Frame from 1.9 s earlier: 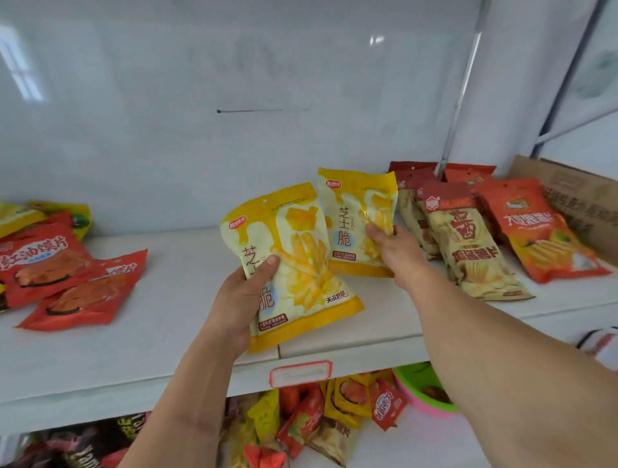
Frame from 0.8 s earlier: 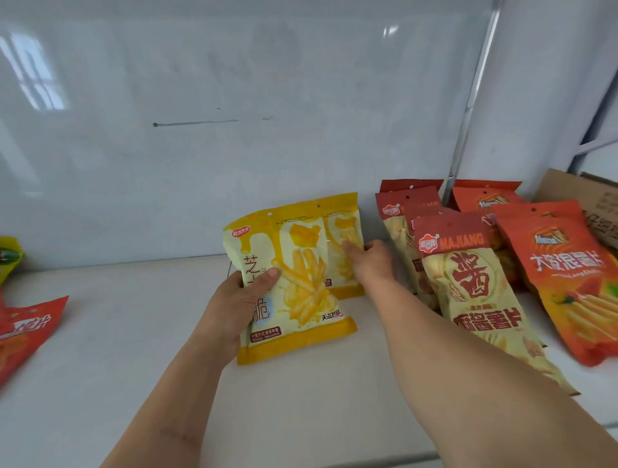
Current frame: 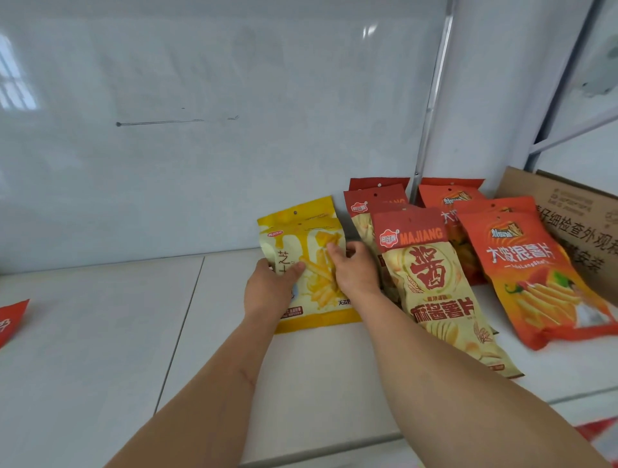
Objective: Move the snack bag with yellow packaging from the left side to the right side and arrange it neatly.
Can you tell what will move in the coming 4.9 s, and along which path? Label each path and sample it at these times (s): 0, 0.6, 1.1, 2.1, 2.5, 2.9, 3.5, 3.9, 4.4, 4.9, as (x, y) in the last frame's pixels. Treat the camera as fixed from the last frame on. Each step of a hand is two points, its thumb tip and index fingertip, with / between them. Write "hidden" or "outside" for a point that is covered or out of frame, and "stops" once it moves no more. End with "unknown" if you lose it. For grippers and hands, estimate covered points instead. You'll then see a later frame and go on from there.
yellow cheese crisps bag: (309, 275) (305, 272) (324, 266) stops
yellow cheese crisps bag: outside outside outside outside outside outside (21, 269) (168, 296) (315, 300) (326, 280)
yellow cheese crisps bag: hidden hidden outside outside outside outside outside outside (162, 426) (241, 354)
left hand: (299, 259)/(282, 265) (262, 258)/(235, 257) (84, 328)/(70, 335) outside outside outside outside outside outside/(125, 401) (198, 359)/(213, 338)
right hand: (329, 241)/(339, 247) (319, 233)/(335, 226) (141, 296)/(148, 290) outside outside outside outside (106, 321)/(142, 311) (274, 328)/(327, 299) (305, 299)/(332, 289)

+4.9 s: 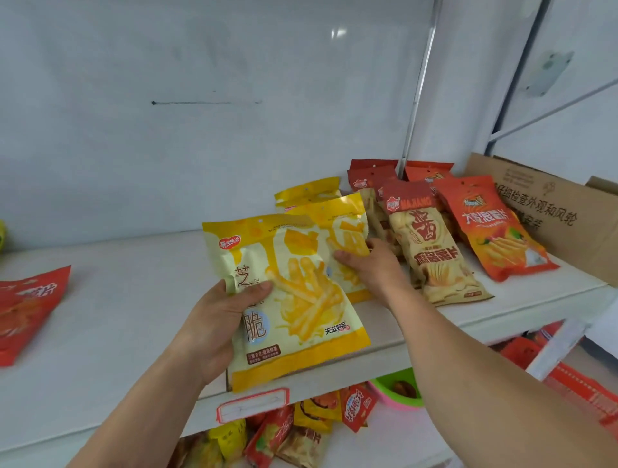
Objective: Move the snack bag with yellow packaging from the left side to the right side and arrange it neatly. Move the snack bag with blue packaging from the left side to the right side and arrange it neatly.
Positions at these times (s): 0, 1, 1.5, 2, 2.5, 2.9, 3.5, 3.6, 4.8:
yellow cheese crisps bag: (338, 243) (322, 201) stops
yellow cheese crisps bag: (287, 294) (332, 272) (330, 262) (337, 259) stops
left hand: (270, 288)/(271, 278) (330, 255)/(312, 258) (320, 251)/(281, 242) (186, 314)/(176, 318) outside outside outside outside outside
right hand: (333, 251)/(349, 245) (338, 234)/(340, 237) (332, 234)/(352, 230) (255, 270)/(256, 261) (20, 329)/(25, 323) outside outside outside outside

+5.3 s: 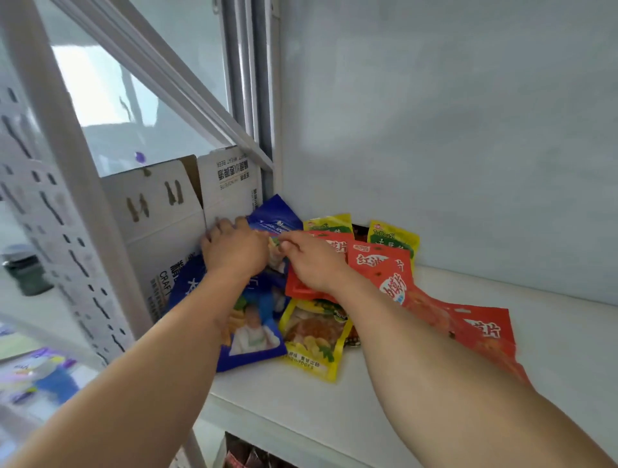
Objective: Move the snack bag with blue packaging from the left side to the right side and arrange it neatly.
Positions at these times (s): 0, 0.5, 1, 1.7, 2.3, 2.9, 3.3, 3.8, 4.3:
blue wavy potato chips bag: (272, 230) (275, 239) (287, 241) (287, 230) (323, 217) (525, 264) outside outside outside
blue wavy potato chips bag: (237, 318) (237, 318) (239, 318) (243, 321) (236, 331) (370, 368) (553, 379) outside outside
left hand: (260, 232)/(237, 225) (265, 244)/(248, 247) (233, 271)/(214, 244) (247, 305)/(186, 301) (233, 317)/(208, 313) (363, 338)/(355, 322) (532, 339)/(509, 325) outside outside/(615, 326)
right hand: (287, 244)/(280, 244) (288, 229)/(300, 247) (290, 242)/(311, 244) (295, 237)/(310, 230) (322, 230)/(335, 221) (552, 291)/(541, 286) outside outside outside

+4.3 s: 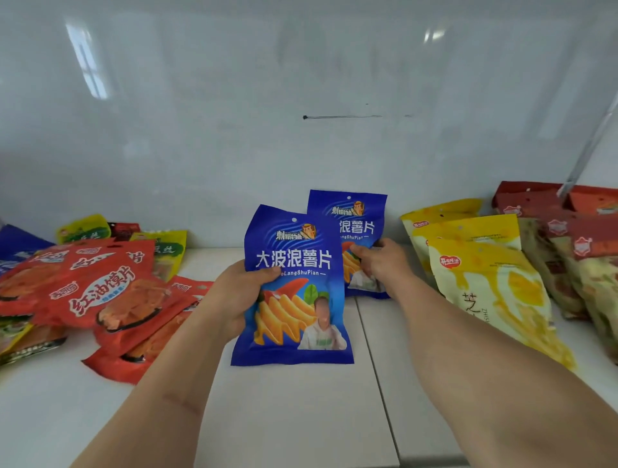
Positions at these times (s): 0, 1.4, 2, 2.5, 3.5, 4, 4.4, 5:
blue wavy potato chips bag: (350, 241) (347, 215) stops
blue wavy potato chips bag: (294, 288) (344, 281) (325, 231) stops
blue wavy potato chips bag: (17, 246) (17, 246) (17, 246) (17, 246) (45, 272) (15, 251) (36, 216) (101, 187)
left hand: (280, 264)/(278, 265) (287, 260)/(279, 252) (127, 316)/(124, 314) outside outside outside outside outside
right hand: (348, 241)/(361, 244) (333, 249)/(345, 240) (196, 295)/(192, 289) (2, 266)/(18, 256) outside/(30, 237) outside outside/(3, 223) (52, 191)/(61, 216)

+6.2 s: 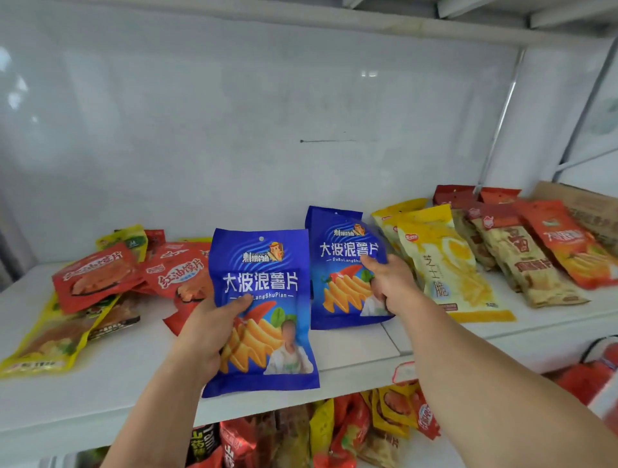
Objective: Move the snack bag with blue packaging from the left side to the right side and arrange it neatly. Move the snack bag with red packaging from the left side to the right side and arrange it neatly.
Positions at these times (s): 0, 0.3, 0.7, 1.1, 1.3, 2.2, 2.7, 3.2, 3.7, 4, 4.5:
blue wavy potato chips bag: (348, 273) (348, 268) (359, 253) (342, 226) stops
blue wavy potato chips bag: (261, 311) (294, 314) (346, 300) (357, 292) (354, 289) (354, 281) (365, 282) stops
red chili bread slices bag: (183, 318) (183, 318) (183, 318) (183, 318) (183, 318) (183, 318) (183, 318) (183, 318) (207, 321) (208, 312) (207, 319)
red chili bread slices bag: (183, 277) (183, 277) (183, 277) (183, 277) (183, 277) (183, 277) (183, 277) (181, 287) (175, 288) (174, 288) (178, 279)
left hand: (255, 293)/(251, 294) (285, 299)/(285, 299) (332, 287)/(329, 284) (346, 280)/(332, 278) (344, 275)/(330, 275) (319, 265)/(293, 262) (199, 271)/(169, 271) (168, 299)/(143, 285) (158, 304)/(140, 280) (164, 302)/(145, 278) (173, 299)/(151, 271)
right hand: (359, 252)/(370, 263) (360, 246)/(372, 258) (382, 233)/(374, 257) (370, 238)/(368, 253) (360, 246)/(367, 254) (347, 230)/(365, 215) (257, 267)/(282, 263) (234, 279)/(264, 273) (227, 294)/(235, 300) (226, 280)/(225, 276) (215, 299)/(214, 291)

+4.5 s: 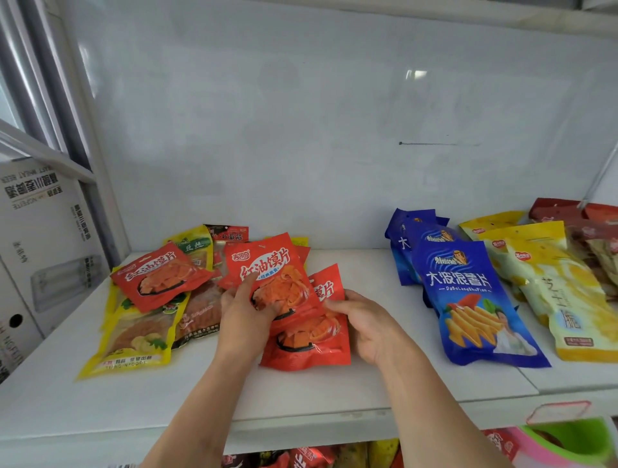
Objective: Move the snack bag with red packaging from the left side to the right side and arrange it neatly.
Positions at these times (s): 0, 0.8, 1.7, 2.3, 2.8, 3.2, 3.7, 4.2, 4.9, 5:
red chili bread slices bag: (309, 326) (340, 311) (349, 260) (353, 249) (343, 234) stops
red chili bread slices bag: (272, 280) (269, 279) (286, 267) (319, 272) (347, 274) (348, 274) (346, 272) (354, 271) stops
red chili bread slices bag: (297, 256) (297, 256) (297, 256) (297, 256) (297, 256) (297, 256) (297, 256) (297, 256) (255, 274) (254, 275)
left hand: (278, 301)/(254, 270) (270, 288)/(244, 251) (284, 278)/(276, 256) (307, 268)/(306, 261) (337, 269)/(325, 254) (341, 267)/(327, 269) (335, 264)/(322, 263) (255, 254)/(252, 249) (191, 278)/(126, 279) (191, 281)/(133, 275)
right hand: (321, 306)/(317, 297) (345, 303)/(346, 285) (353, 265)/(361, 255) (363, 248)/(363, 243) (371, 232)/(362, 245) (360, 239)/(360, 242) (350, 237)/(362, 228) (285, 260)/(295, 255) (238, 279)/(284, 250) (235, 278)/(283, 250)

